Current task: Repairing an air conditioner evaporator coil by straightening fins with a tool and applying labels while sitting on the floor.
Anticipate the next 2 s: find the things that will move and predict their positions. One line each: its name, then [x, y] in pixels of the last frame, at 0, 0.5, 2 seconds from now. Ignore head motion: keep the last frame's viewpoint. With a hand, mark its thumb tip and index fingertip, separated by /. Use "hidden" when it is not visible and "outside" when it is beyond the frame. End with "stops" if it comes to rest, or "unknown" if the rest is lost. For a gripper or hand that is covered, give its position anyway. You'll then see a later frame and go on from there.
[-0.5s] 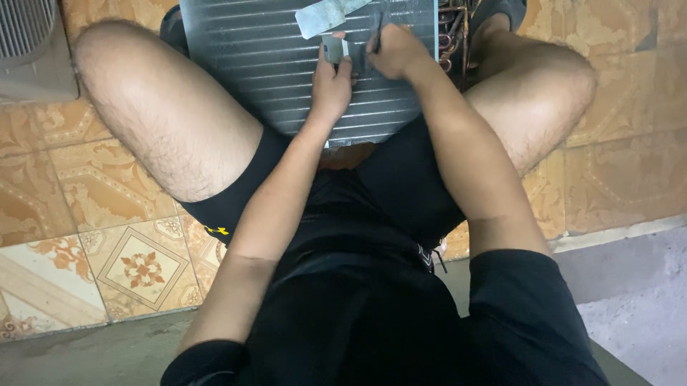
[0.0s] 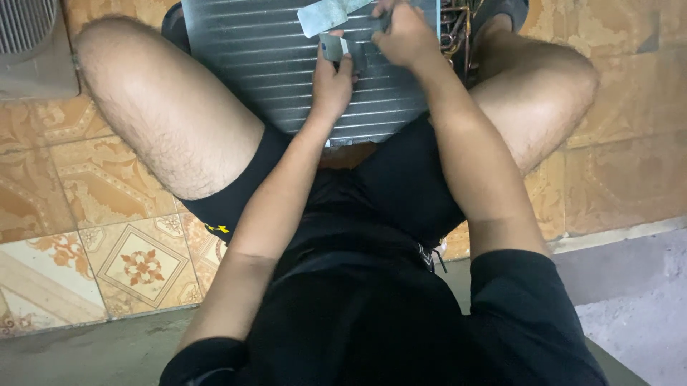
thin metal hand tool: [385, 20] [380, 22] outside
left hand: [346, 57]/[343, 33] [338, 47]/[330, 19] [357, 67]/[343, 47]
right hand: [380, 38]/[380, 16] [372, 40]/[387, 40] [382, 4]/[400, 13]

